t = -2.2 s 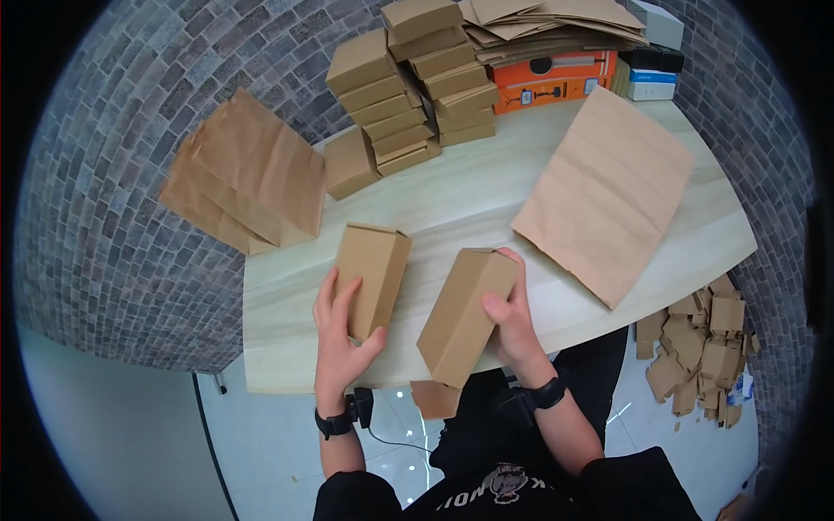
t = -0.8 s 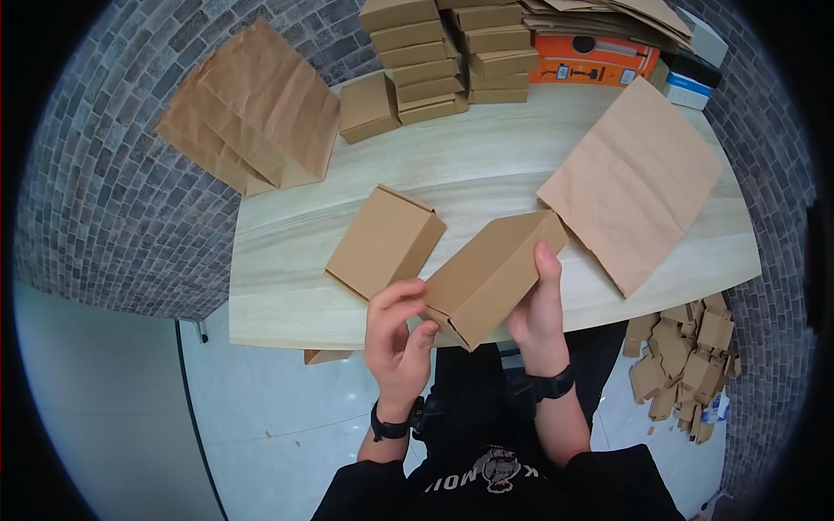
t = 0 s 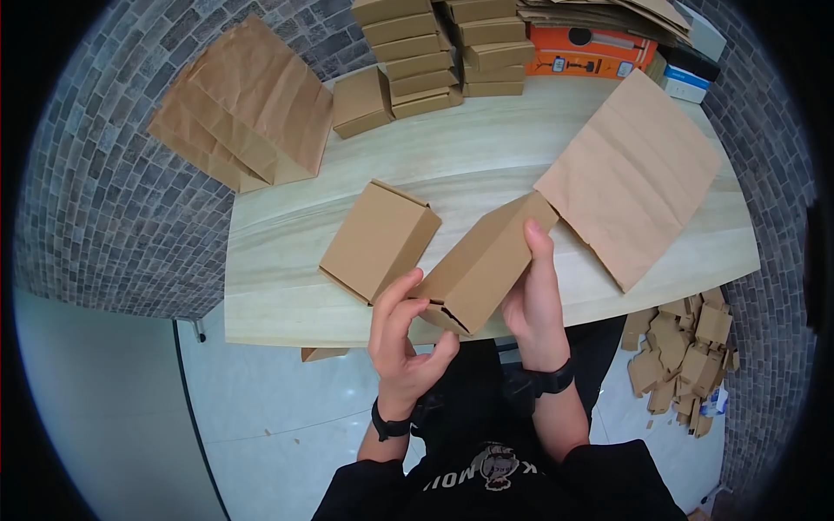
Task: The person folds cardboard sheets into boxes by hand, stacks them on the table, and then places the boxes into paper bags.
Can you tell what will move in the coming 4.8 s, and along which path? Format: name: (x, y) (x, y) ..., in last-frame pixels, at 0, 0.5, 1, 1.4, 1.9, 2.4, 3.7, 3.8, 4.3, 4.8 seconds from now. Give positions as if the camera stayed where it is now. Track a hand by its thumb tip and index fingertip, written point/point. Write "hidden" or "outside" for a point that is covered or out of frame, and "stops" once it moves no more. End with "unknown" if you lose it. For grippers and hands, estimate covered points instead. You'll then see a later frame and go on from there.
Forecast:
small brown cardboard box: (485, 264) (454, 237) (455, 233) (454, 231) (455, 235) (462, 250) (456, 277) (450, 283) (435, 283) (340, 248)
left hand: (450, 324)/(426, 298) (415, 298)/(385, 280) (387, 295)/(391, 285) (405, 290)/(399, 281) (425, 296)/(381, 270) (423, 304)/(402, 269) (373, 287)/(401, 264) (362, 283)/(391, 261) (371, 287)/(379, 277) (316, 279)/(290, 254)
right hand: (536, 219)/(503, 217) (492, 196)/(489, 198) (489, 188)/(486, 193) (490, 188)/(485, 192) (497, 195)/(490, 194) (520, 218)/(498, 194) (497, 320)/(516, 192) (489, 334)/(507, 211) (480, 311)/(493, 216) (422, 189)/(419, 178)

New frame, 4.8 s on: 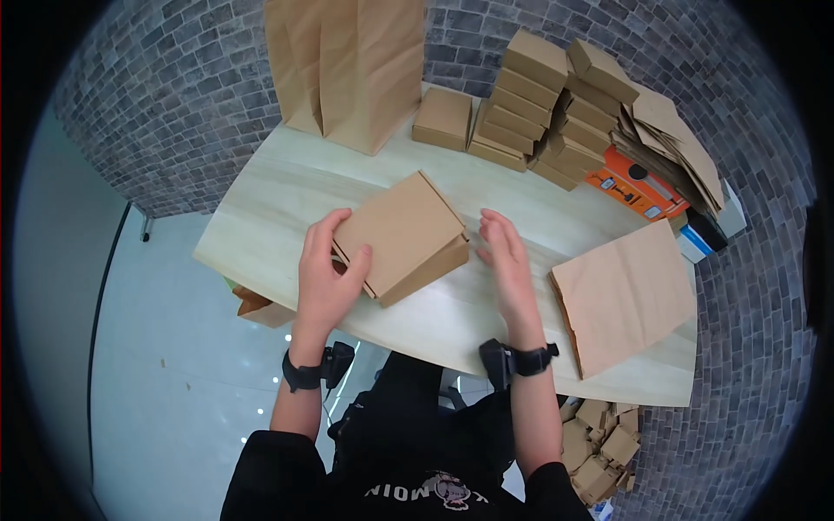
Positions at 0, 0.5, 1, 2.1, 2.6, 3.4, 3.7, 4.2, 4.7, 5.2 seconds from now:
small brown cardboard box: (425, 274) (425, 274) (425, 274) (425, 274) (425, 274) (635, 219) hidden hidden hidden hidden
small brown cardboard box: (397, 234) (416, 237) (463, 265) (610, 297) (588, 292) (624, 193) hidden hidden hidden hidden
brown paper bag: (624, 296) (624, 296) (638, 292) (632, 277) (640, 304) (600, 216) (349, 133) (245, 123) (246, 116) (246, 116)
left hand: (359, 249)/(345, 212) (388, 254)/(357, 224) (420, 268)/(406, 230) (617, 298)/(563, 224) (555, 283)/(540, 255) (508, 78)/(501, 110) outside/(243, 16) (190, 24)/(197, 22) (501, 35)/(487, 29) (563, 93)/(551, 50)
right hand: (490, 226)/(483, 216) (471, 222)/(466, 213) (558, 300)/(575, 278) (641, 326)/(649, 332) (722, 302)/(725, 310) (726, 228)/(727, 240) (508, 45)/(523, 94) (330, 143)/(332, 158) (496, 235)/(491, 231) (498, 238)/(492, 230)

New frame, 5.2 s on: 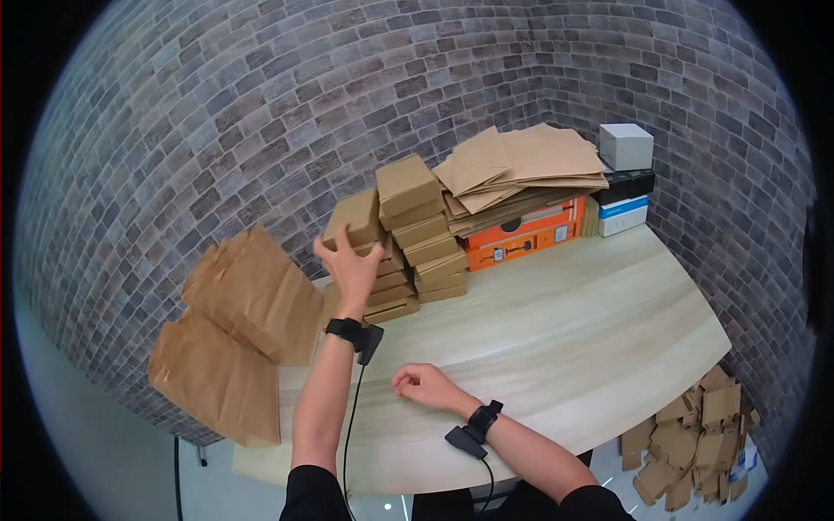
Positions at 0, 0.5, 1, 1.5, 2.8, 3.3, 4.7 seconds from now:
pair of brown cardboard boxes: (354, 221) (327, 400) (321, 428) (325, 428) (394, 456) (410, 446) (448, 445)
brown paper bag: (554, 154) (554, 154) (554, 154) (540, 155) (489, 406) (506, 409) (471, 397)
left hand: (376, 245)/(343, 223) (329, 448)/(292, 421) (325, 469)/(291, 450) (338, 473)/(300, 452) (326, 488)/(344, 446) (348, 478)/(363, 439) (415, 472)/(392, 431)
right hand: (400, 388)/(394, 385) (565, 168)/(561, 170) (591, 148)/(601, 160) (576, 158)/(587, 167) (496, 452)/(483, 450) (509, 487)/(510, 466) (484, 417)/(470, 396)

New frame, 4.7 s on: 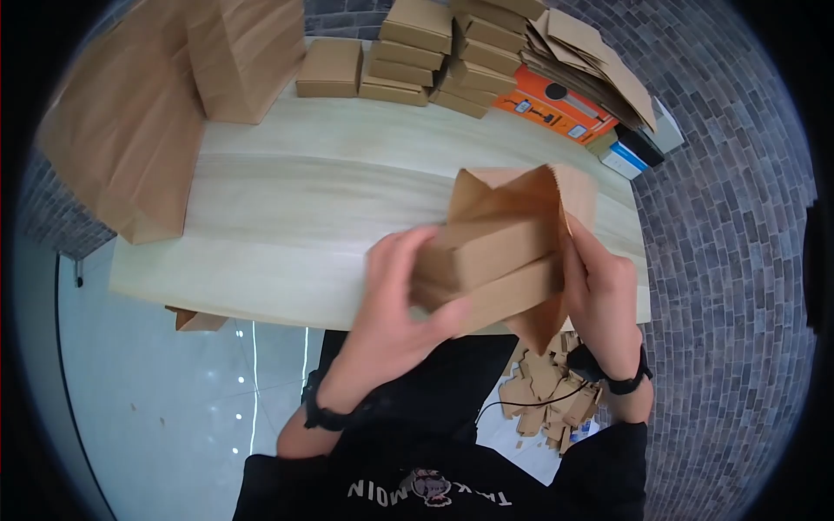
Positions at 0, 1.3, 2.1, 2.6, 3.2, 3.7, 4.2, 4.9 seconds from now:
pair of brown cardboard boxes: (486, 271) (510, 298) (559, 166) hidden hidden hidden hidden hidden
brown paper bag: (528, 221) (567, 277) (573, 175) (508, 138) (347, 97) (178, 128) (171, 129) (171, 129)
brown paper bag: hidden hidden hidden hidden (643, 76) (643, 76) (643, 76) (622, 76)
left hand: (452, 301)/(428, 229) (459, 256)/(448, 232) (410, 80)/(369, 118) outside (320, 229)/(316, 199) (192, 248)/(185, 228) (202, 330)/(203, 322) (285, 366)/(295, 359)
right hand: (572, 248)/(565, 217) (659, 223)/(645, 229) (706, 170)/(692, 195) (677, 96)/(642, 102) (364, 243)/(413, 153) (241, 245)/(260, 160) (413, 84)/(416, 61) (659, 121)/(651, 126)

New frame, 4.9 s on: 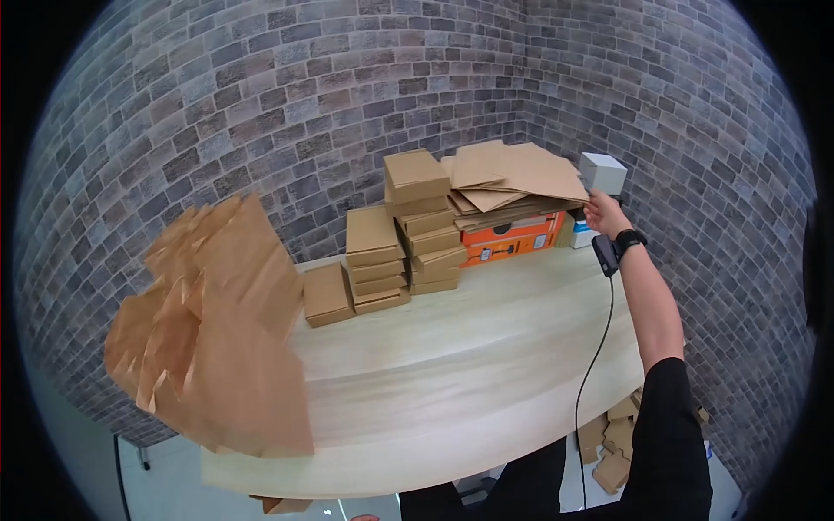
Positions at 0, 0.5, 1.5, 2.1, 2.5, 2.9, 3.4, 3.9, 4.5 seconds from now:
brown paper bag: (541, 173) (546, 172) (485, 424) (474, 426) (489, 391) (524, 401) (578, 423) (623, 367) (636, 341)
left hand: outside/(376, 517) outside (446, 457)/(458, 449) (449, 440)/(453, 438) (483, 439)/(479, 432) (428, 441)/(426, 439) (466, 458)/(451, 466) (508, 372)/(510, 368) (447, 201)/(416, 167)
right hand: (590, 186)/(587, 195) (587, 184)/(582, 185) (482, 483)/(509, 471) (482, 484)/(491, 464) (529, 429)/(524, 409) (622, 372)/(621, 378) (676, 404)/(668, 401) (693, 358)/(687, 337) (677, 351)/(678, 313)

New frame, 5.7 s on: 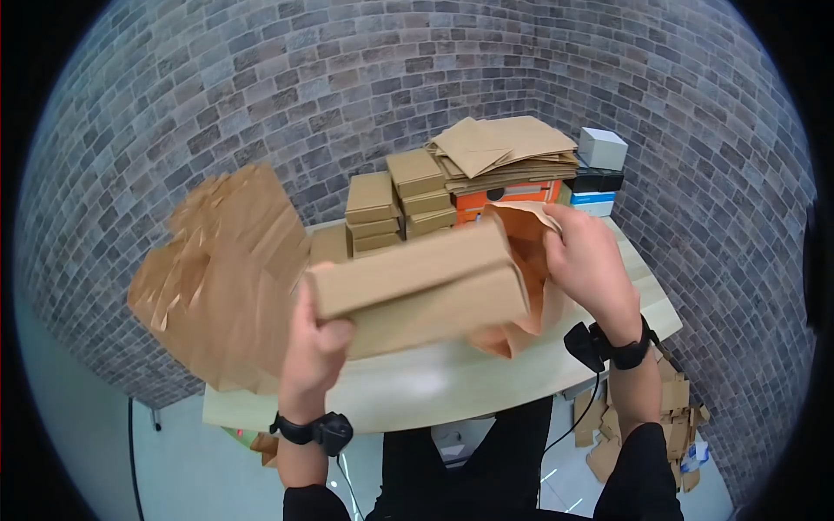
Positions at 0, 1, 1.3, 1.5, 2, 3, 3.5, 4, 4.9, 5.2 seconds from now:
brown paper bag: (528, 280) (486, 300) (440, 268) (401, 209) (325, 270) (290, 293) stops
pair of brown cardboard boxes: (420, 289) (466, 335) (401, 333) hidden hidden hidden (258, 270) stops
left hand: (345, 316)/(334, 265) (379, 298)/(384, 293) (389, 313)/(391, 303) (393, 334)/(391, 319) (332, 381)/(343, 375) (330, 393)/(326, 378) (335, 396)/(339, 389) stops
right hand: (556, 229)/(549, 212) (512, 205)/(518, 221) (452, 155)/(467, 181) (442, 108)/(449, 118) (366, 204)/(371, 211) (339, 305)/(343, 298) (393, 191)/(420, 167) (398, 199)/(419, 176) (398, 205)/(417, 179) (401, 206)/(417, 178)

